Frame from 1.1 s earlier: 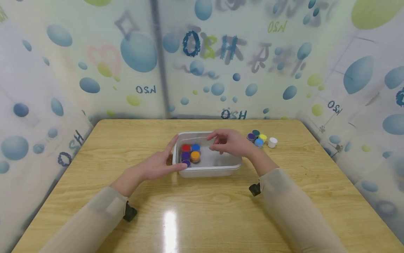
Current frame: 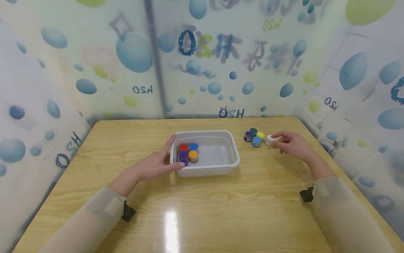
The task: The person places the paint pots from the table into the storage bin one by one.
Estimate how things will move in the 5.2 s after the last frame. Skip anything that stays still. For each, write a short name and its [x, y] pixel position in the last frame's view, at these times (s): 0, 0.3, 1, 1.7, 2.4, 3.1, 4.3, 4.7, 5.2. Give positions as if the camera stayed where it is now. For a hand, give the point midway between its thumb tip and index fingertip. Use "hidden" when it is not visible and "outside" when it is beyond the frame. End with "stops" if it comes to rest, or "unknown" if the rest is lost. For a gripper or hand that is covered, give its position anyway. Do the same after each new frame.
white paint pot: [270, 141] [270, 140] [270, 140] [242, 132] [205, 153] [193, 162] stops
right hand: [267, 141] [269, 139] [267, 139] [239, 133] [202, 153] [189, 163] [192, 148] [229, 136] [256, 141]

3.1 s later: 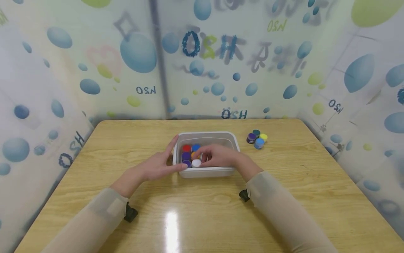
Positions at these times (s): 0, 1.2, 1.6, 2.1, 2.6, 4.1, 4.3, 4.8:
light blue paint pot: [259, 143] [259, 143] [259, 143] [259, 143] [259, 143] [248, 143] [239, 144] [218, 145]
right hand: [192, 164] [195, 149] [232, 137] [259, 143] [256, 142] [246, 144] [237, 144] [216, 146]

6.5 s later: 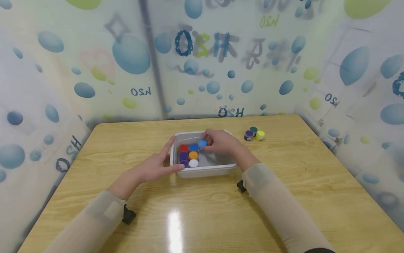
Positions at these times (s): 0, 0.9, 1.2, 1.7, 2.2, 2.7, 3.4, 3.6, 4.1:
right hand: [199, 145] [198, 148] [198, 148] [198, 139] [228, 137] [258, 144] [261, 135] stops

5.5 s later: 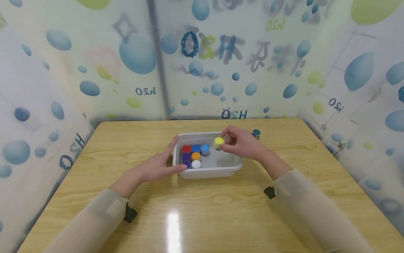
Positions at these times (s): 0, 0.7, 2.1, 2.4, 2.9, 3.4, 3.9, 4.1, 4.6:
yellow paint pot: [219, 143] [208, 150] [205, 158] stops
right hand: [217, 144] [205, 151] [204, 156] [203, 154] [208, 144] [246, 136] [257, 137] [253, 137] [249, 136]

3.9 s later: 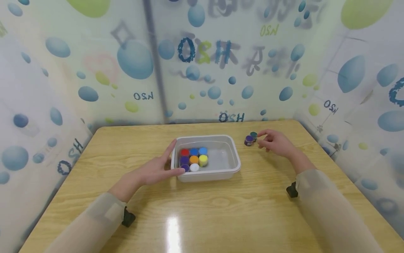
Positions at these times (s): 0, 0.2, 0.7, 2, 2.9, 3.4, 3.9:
purple paint pot: [249, 141] [249, 141] [248, 140] [249, 145] [214, 155] [204, 158] [205, 162]
right hand: [254, 139] [250, 139] [246, 138] [249, 145] [213, 155] [202, 157] [203, 161]

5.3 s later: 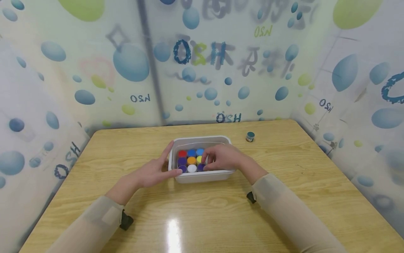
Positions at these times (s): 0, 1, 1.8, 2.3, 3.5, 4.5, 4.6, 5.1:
dark green paint pot: [250, 136] hidden [249, 136] [250, 136] [247, 134] [214, 144] [212, 145] [209, 152]
right hand: [200, 167] [240, 145] [249, 137] [248, 135] [245, 134] [214, 144] [211, 145] [207, 152]

